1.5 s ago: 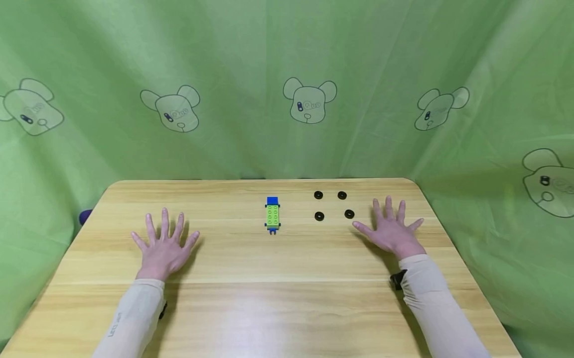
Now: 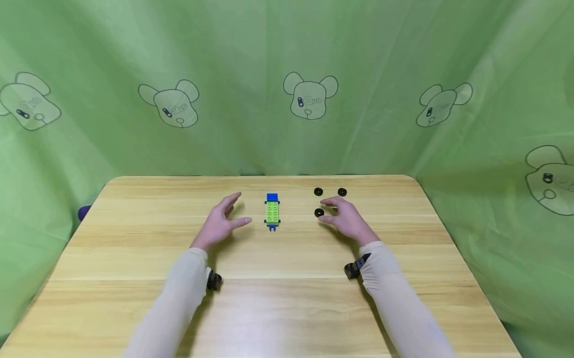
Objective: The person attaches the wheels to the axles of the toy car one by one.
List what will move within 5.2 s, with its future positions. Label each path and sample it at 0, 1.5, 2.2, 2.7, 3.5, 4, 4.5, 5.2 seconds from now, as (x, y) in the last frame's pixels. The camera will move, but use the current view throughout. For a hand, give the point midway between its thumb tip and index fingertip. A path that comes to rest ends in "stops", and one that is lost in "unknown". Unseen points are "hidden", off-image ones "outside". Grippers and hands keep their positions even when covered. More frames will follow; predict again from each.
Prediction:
black toy wheel: (319, 213) (319, 212) (318, 208) (314, 205) (307, 205) (304, 209) (294, 217) (286, 226)
left hand: (261, 205) (288, 206) (289, 205) (291, 206) (287, 209) stops
right hand: (334, 209) (330, 211) (328, 208) (325, 204) (318, 206) (314, 209) (306, 217) (298, 226)

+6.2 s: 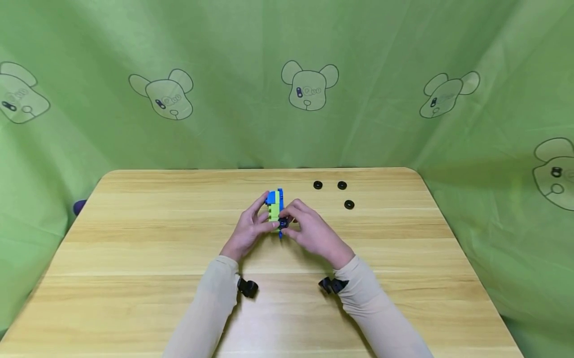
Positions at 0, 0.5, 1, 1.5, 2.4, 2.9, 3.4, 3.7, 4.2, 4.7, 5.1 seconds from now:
right hand: (295, 224) (295, 220) (297, 220) (296, 222) (297, 226) (301, 222) (342, 208) (353, 206) (361, 202) stops

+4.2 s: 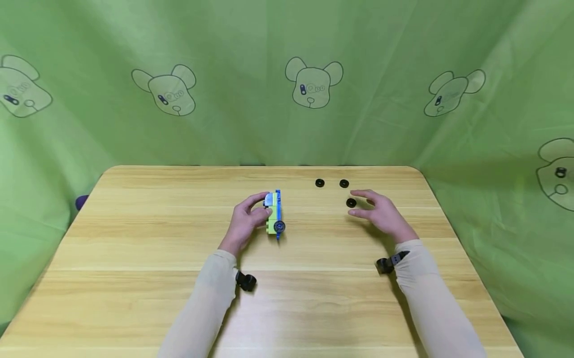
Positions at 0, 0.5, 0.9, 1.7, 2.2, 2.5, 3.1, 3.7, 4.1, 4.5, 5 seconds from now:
black toy wheel: (351, 203) (351, 203) (351, 203) (351, 202) (351, 201) (348, 199) (332, 200) (310, 203) (295, 205) (288, 207) (285, 207)
right hand: (363, 201) (364, 201) (363, 200) (362, 202) (363, 200) (359, 199) (344, 200) (322, 204) (307, 205) (300, 207) (298, 207)

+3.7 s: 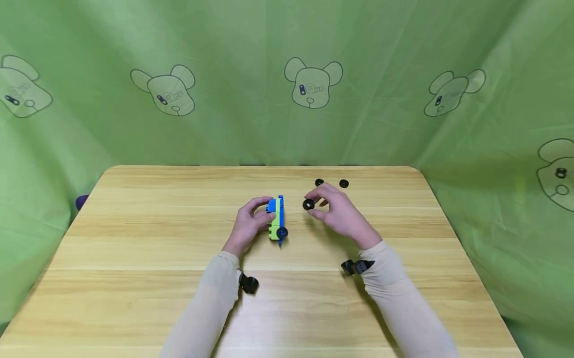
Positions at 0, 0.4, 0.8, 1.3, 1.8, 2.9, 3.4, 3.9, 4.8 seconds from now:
black toy wheel: (309, 204) (294, 205) (287, 207) (284, 208) (284, 207) (281, 208) (279, 207) (279, 206) (277, 196)
right hand: (321, 204) (307, 205) (299, 207) (297, 207) (296, 208) (298, 204) (295, 205) (295, 204) (298, 208)

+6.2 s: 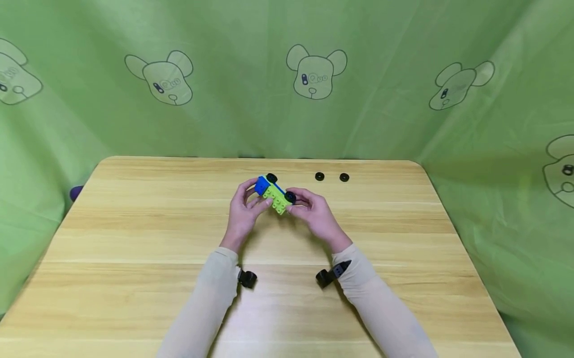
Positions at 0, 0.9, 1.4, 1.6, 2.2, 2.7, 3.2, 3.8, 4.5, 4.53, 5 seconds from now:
green and blue toy car: (274, 196) (276, 201) (279, 202) (279, 204) (277, 205) (276, 207) (277, 208) (277, 208) (279, 208) (279, 208) (274, 207)
black toy wheel: (272, 178) (269, 188) hidden hidden hidden hidden hidden (284, 220) stops
left hand: (279, 189) (286, 198) (287, 202) (288, 204) (289, 207) (290, 206) (290, 204) (289, 200) stops
right hand: (301, 198) (306, 196) (309, 196) (310, 195) (309, 198) (310, 197) (304, 195) (301, 197) (301, 198) (301, 198) (322, 184)

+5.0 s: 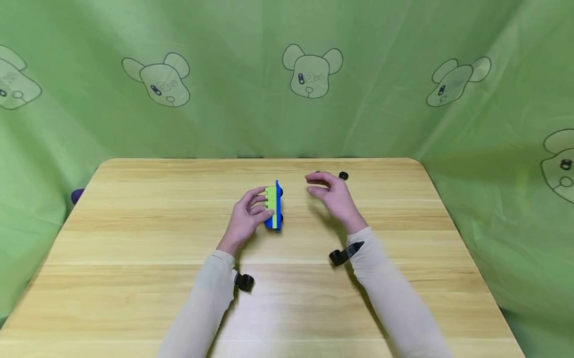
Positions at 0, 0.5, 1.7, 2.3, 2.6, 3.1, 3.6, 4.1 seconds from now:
black toy wheel: (319, 175) (319, 175) (320, 174) (320, 178) (319, 181) (315, 184) (313, 187) (307, 193)
right hand: (321, 183) (333, 174) (331, 176) (331, 179) (331, 181) (327, 183) (324, 188) (319, 193)

